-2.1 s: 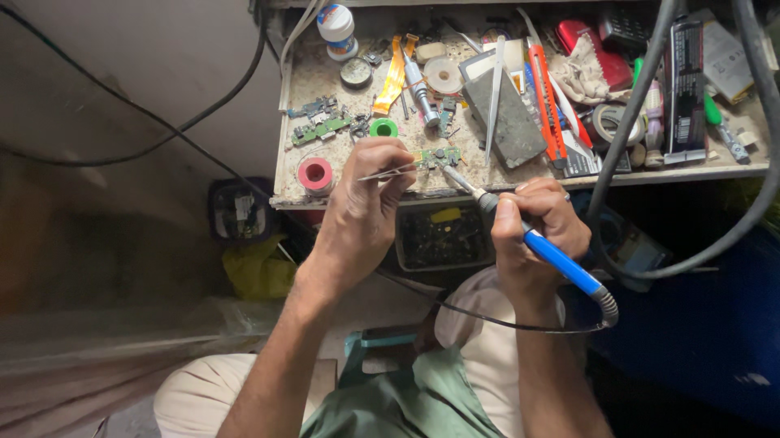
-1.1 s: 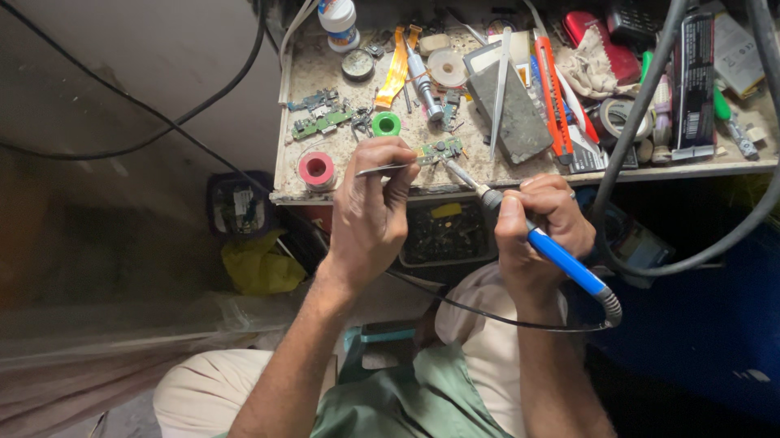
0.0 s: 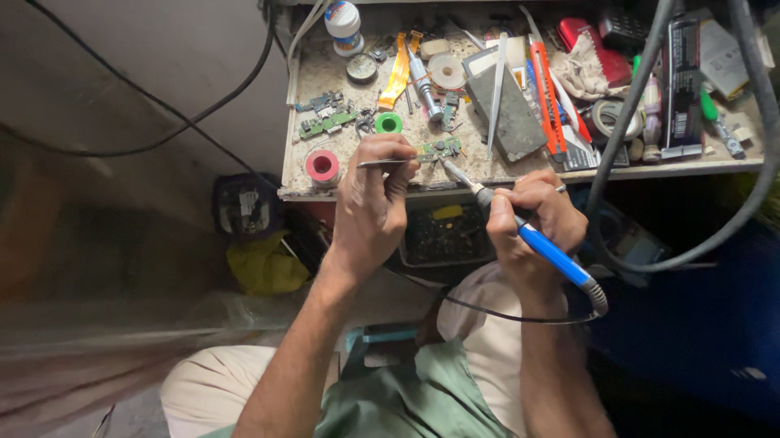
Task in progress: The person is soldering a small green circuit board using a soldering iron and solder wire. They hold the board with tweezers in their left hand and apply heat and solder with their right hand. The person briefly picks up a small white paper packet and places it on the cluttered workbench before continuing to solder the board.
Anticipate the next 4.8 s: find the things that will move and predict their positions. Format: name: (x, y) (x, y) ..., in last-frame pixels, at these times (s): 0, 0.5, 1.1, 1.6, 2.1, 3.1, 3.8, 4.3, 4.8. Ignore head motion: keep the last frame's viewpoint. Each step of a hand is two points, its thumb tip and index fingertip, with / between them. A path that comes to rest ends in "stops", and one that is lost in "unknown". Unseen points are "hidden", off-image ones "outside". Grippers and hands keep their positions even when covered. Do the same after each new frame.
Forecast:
blue-handled soldering iron: (531, 236) (540, 232) (538, 231) (532, 225) (534, 223) (534, 226) (536, 223) (536, 226) (558, 230)
metal tweezers: (392, 162) (395, 159) (394, 161) (391, 159) (390, 157) (392, 159) (390, 159) (390, 162) (376, 154)
right hand: (499, 198)/(510, 200) (507, 193)/(516, 196) (504, 192)/(517, 195) (504, 189)/(515, 198) (504, 187)/(515, 195) (502, 188)/(516, 195) (508, 187)/(518, 200) (507, 188)/(517, 199) (531, 188)/(535, 192)

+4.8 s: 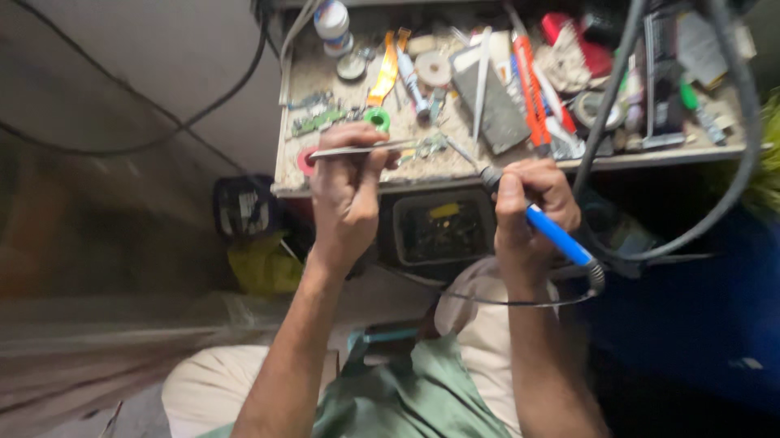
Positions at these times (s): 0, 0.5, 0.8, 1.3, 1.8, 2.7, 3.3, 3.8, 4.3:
blue-handled soldering iron: (536, 218) (509, 226) (510, 225) (514, 226) (512, 226) (515, 232) stops
metal tweezers: (358, 148) hidden hidden hidden outside (411, 147) hidden hidden (400, 156)
left hand: (383, 153)/(377, 141) outside outside outside outside (370, 160)/(392, 144) (378, 162)/(382, 152) (370, 167)/(388, 146) (382, 168)/(382, 161)
right hand: (509, 178)/(514, 182) (468, 190)/(494, 168) (468, 197)/(495, 173) (472, 197)/(498, 175) (470, 200)/(499, 178) (484, 193)/(498, 191) (482, 194)/(494, 195) stops

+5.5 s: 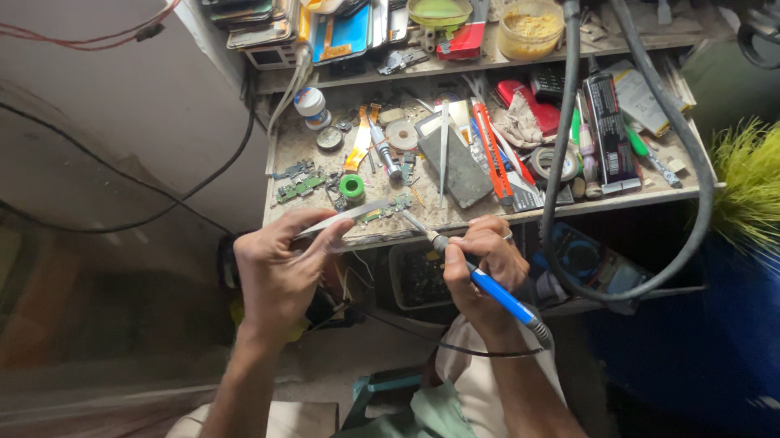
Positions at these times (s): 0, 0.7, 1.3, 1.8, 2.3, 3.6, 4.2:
left hand: (346, 225)/(341, 212) (357, 223)/(347, 206) (363, 218)/(356, 204) stops

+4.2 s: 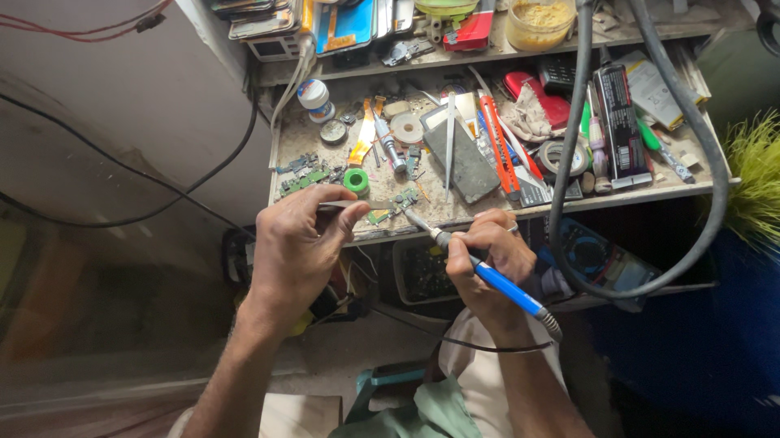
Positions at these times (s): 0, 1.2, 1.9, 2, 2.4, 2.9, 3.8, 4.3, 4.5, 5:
metal tweezers: (357, 204) (352, 210) (342, 216) (343, 217) (346, 215) stops
left hand: (366, 209)/(356, 197) (351, 212)/(345, 204) (338, 221)/(329, 210) (342, 222)/(330, 211) (340, 218)/(332, 211) (342, 215)/(340, 207) (346, 216)/(339, 208) stops

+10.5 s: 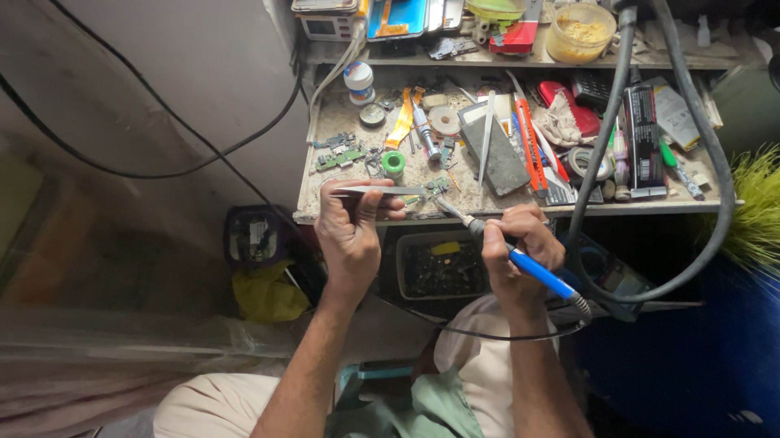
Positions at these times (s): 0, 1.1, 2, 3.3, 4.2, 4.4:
metal tweezers: (379, 190) (379, 193) (375, 195) (375, 194) (390, 172) (404, 164)
left hand: (376, 191)/(372, 188) (376, 193)/(370, 189) (373, 196)/(367, 190) (373, 195)/(365, 190) (392, 183)/(383, 165) (412, 171)/(410, 152)

